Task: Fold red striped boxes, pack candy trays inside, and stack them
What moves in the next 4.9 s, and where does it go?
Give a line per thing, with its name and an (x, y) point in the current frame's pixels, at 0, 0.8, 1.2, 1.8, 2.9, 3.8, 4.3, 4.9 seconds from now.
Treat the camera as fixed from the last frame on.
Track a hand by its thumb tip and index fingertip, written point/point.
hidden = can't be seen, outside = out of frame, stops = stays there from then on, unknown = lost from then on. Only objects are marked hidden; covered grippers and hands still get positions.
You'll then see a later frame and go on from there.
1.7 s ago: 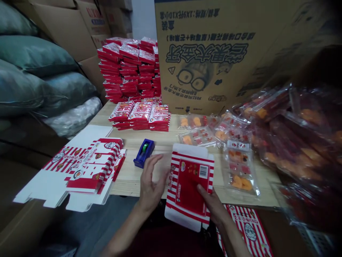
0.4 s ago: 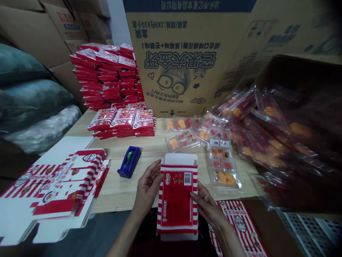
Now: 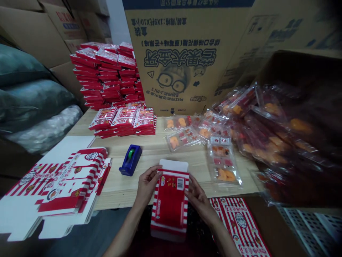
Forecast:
red striped candy box: (171, 200) (153, 215) (154, 214) (151, 214) (157, 215) (150, 225) (120, 170) hidden
left hand: (163, 173)/(162, 168) (150, 185)/(152, 188) (153, 179)/(153, 185) (156, 182)/(157, 174) (163, 185)/(167, 183) (156, 197)/(163, 185) (127, 164)/(127, 168) (119, 163)/(121, 167)
right hand: (188, 189)/(186, 173) (176, 188)/(176, 182) (176, 179)/(176, 179) (175, 179)/(173, 170) (174, 185)/(168, 182) (171, 192)/(168, 191) (200, 163)/(202, 159) (190, 172)/(190, 168)

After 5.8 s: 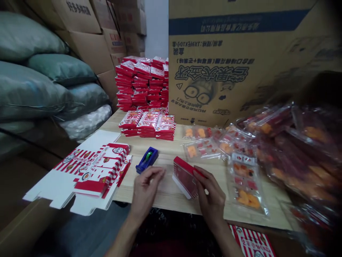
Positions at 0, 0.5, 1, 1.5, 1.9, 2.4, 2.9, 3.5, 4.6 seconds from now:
red striped candy box: (185, 178) (196, 175) (206, 181) (194, 181) (180, 185) (180, 185) (180, 185) (177, 183) (184, 195)
clear wrapped candy tray: (202, 149) (202, 149) (202, 149) (202, 149) (207, 140) (186, 180) (166, 204) (133, 185) (147, 199)
left hand: (162, 173)/(163, 173) (189, 171)/(174, 157) (184, 176)/(185, 172) (188, 167)/(188, 155) (193, 148)/(197, 142) (164, 173)/(169, 169) (150, 208)/(151, 196) (130, 196)/(125, 186) (147, 200)/(151, 192)
right hand: (199, 182)/(192, 174) (197, 184)/(192, 172) (221, 176)/(216, 168) (202, 184)/(202, 179) (209, 180)/(208, 176) (207, 181)/(211, 166) (186, 192)/(191, 169) (181, 199)/(176, 168) (188, 212)/(178, 178)

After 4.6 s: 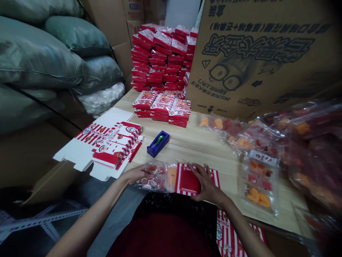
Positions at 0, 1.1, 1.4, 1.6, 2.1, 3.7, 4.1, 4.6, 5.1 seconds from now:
red striped candy box: (196, 181) (192, 180) (196, 181) (208, 162) (222, 165) (203, 209) (199, 206) (201, 203) (199, 209)
clear wrapped candy tray: (157, 177) (168, 169) (181, 163) (197, 146) (206, 164) hidden hidden hidden hidden
left hand: (156, 178)/(160, 172) (176, 170)/(178, 171) (187, 171)/(186, 171) (190, 153)/(187, 134) (201, 172)/(203, 155) (188, 180)/(190, 175) (181, 183)/(187, 182) (189, 179)/(188, 183) (191, 180)/(194, 183)
right hand: (193, 196)/(188, 164) (185, 191)/(190, 164) (186, 188)/(195, 162) (191, 173)/(224, 155) (230, 167)/(221, 155) (211, 195)/(206, 186) (206, 189)/(203, 186) (202, 187)/(199, 186) (201, 184)/(195, 180)

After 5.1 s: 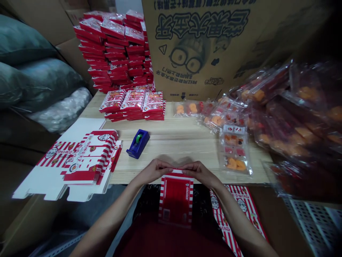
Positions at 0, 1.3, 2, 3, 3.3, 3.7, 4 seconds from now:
red striped candy box: (176, 199) (175, 200) (175, 205) (178, 161) (174, 160) (174, 162) (178, 161)
left hand: (174, 171)/(178, 172) (166, 183)/(178, 177) (169, 184)/(177, 179) (132, 146)/(134, 149) (130, 155)/(131, 159) (157, 158)/(160, 155) (178, 154)/(161, 139)
right hand: (183, 172)/(178, 169) (183, 180)/(176, 175) (186, 188)/(179, 182) (190, 158)/(184, 150) (188, 155)/(183, 150) (185, 161)/(179, 157) (184, 162)/(183, 156)

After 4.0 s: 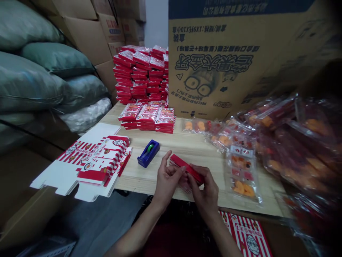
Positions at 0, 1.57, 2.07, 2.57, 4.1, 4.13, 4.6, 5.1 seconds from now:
red striped candy box: (186, 172) (150, 111) stops
red striped candy box: (105, 158) (105, 158) (105, 158) (103, 159) (195, 190) (195, 189) (185, 186) (181, 200)
left hand: (186, 166)/(171, 150) (161, 118)/(155, 115) (153, 131)/(146, 120) (105, 160)/(105, 158) (193, 197)/(189, 179) (194, 198)/(191, 181) (180, 185)/(182, 182) (170, 174)/(170, 167)

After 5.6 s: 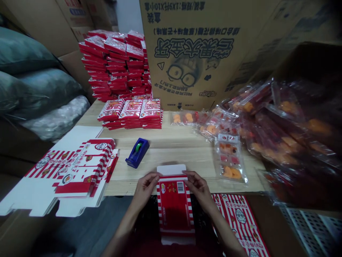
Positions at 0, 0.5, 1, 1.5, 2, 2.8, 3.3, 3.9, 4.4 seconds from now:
red striped candy box: (175, 203) (177, 203) (179, 207) (180, 207) (180, 209) (182, 210) (183, 215) (186, 213) (187, 214)
left hand: (159, 177)/(162, 177) (164, 170)/(161, 162) (168, 179)/(172, 174) (171, 176)/(175, 170) (172, 178)/(177, 178) (176, 179)/(182, 179) (171, 193)/(181, 186) (170, 200)/(183, 191) (173, 206)/(187, 199)
right hand: (187, 179)/(184, 173) (186, 170)/(187, 165) (189, 177)/(185, 174) (185, 174)/(179, 170) (190, 181)/(185, 179) (192, 181)/(184, 177) (194, 193)/(187, 186) (197, 194)/(191, 184) (203, 205)/(195, 192)

